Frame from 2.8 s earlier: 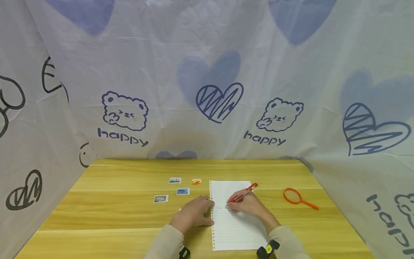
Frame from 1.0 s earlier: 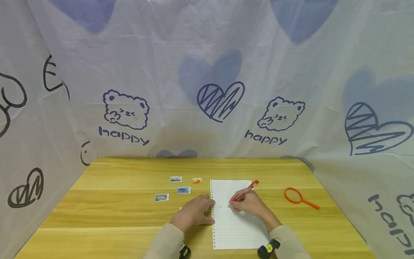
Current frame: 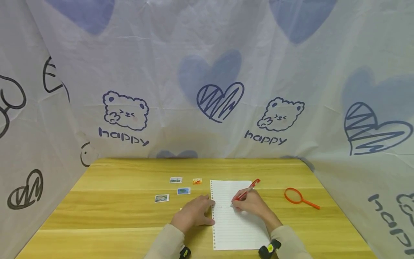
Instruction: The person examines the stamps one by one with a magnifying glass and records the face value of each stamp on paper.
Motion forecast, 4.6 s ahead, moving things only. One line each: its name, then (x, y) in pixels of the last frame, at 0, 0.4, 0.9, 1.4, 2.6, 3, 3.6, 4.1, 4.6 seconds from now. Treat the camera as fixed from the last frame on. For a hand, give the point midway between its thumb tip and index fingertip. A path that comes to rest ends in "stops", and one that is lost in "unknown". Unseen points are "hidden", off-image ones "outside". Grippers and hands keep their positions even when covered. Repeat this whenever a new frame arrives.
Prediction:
red pen: (246, 192) (246, 192) (245, 193) (246, 192) (270, 190) (275, 196) (276, 206) (270, 209) (272, 212)
right hand: (230, 199) (230, 199) (230, 200) (231, 200) (253, 187) (264, 187) (269, 189) (267, 192) (267, 195)

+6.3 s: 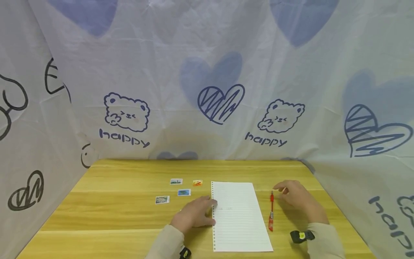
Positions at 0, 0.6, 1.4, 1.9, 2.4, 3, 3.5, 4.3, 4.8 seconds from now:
orange magnifying glass: (307, 202) (307, 202) (307, 202) (307, 202) (304, 200) (303, 200) (303, 200) (301, 199) (285, 189)
left hand: (214, 207) (195, 191) (182, 187) (181, 188) stops
right hand: (271, 189) (288, 192) (292, 193) (291, 193) (292, 191) (296, 194) (299, 197) (297, 197) (281, 190)

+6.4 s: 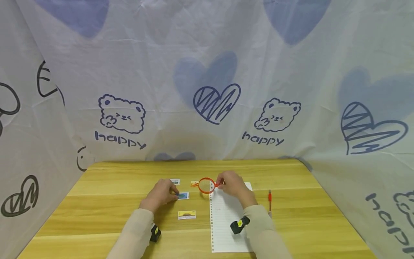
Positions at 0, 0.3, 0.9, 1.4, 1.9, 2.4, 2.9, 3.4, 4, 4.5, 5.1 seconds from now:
orange magnifying glass: (214, 186) (206, 187) (198, 188) (197, 189) (196, 189) (196, 190) (197, 190) (197, 190) (196, 191) (197, 188) (214, 185)
right hand: (216, 184) (208, 184) (201, 186) (200, 187) (199, 188) (199, 189) (199, 189) (199, 189) (199, 189) (200, 187) (216, 183)

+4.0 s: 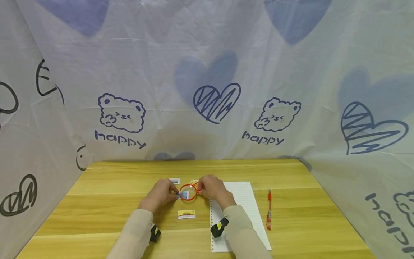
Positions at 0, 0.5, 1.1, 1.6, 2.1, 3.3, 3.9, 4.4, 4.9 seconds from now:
orange magnifying glass: (196, 190) (197, 187) (213, 184) (229, 185) hidden (272, 187) (284, 189) (290, 192) (294, 195)
right hand: (199, 188) (200, 186) (215, 182) (232, 183) unknown

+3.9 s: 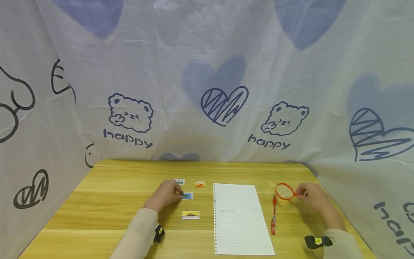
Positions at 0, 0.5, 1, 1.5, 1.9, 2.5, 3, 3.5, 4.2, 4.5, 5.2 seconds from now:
orange magnifying glass: (292, 194) (298, 197) (301, 200) (304, 203) (305, 205) (305, 206) (309, 209) stops
left hand: (183, 193) (183, 193) (183, 193) (183, 193) (183, 193) (183, 193) (184, 191) (198, 190) (217, 207) (216, 210) (214, 213)
right hand: (291, 193) (296, 195) (299, 198) (301, 201) (301, 201) (302, 204) (299, 194) (284, 192) (274, 199) (273, 199) (269, 201)

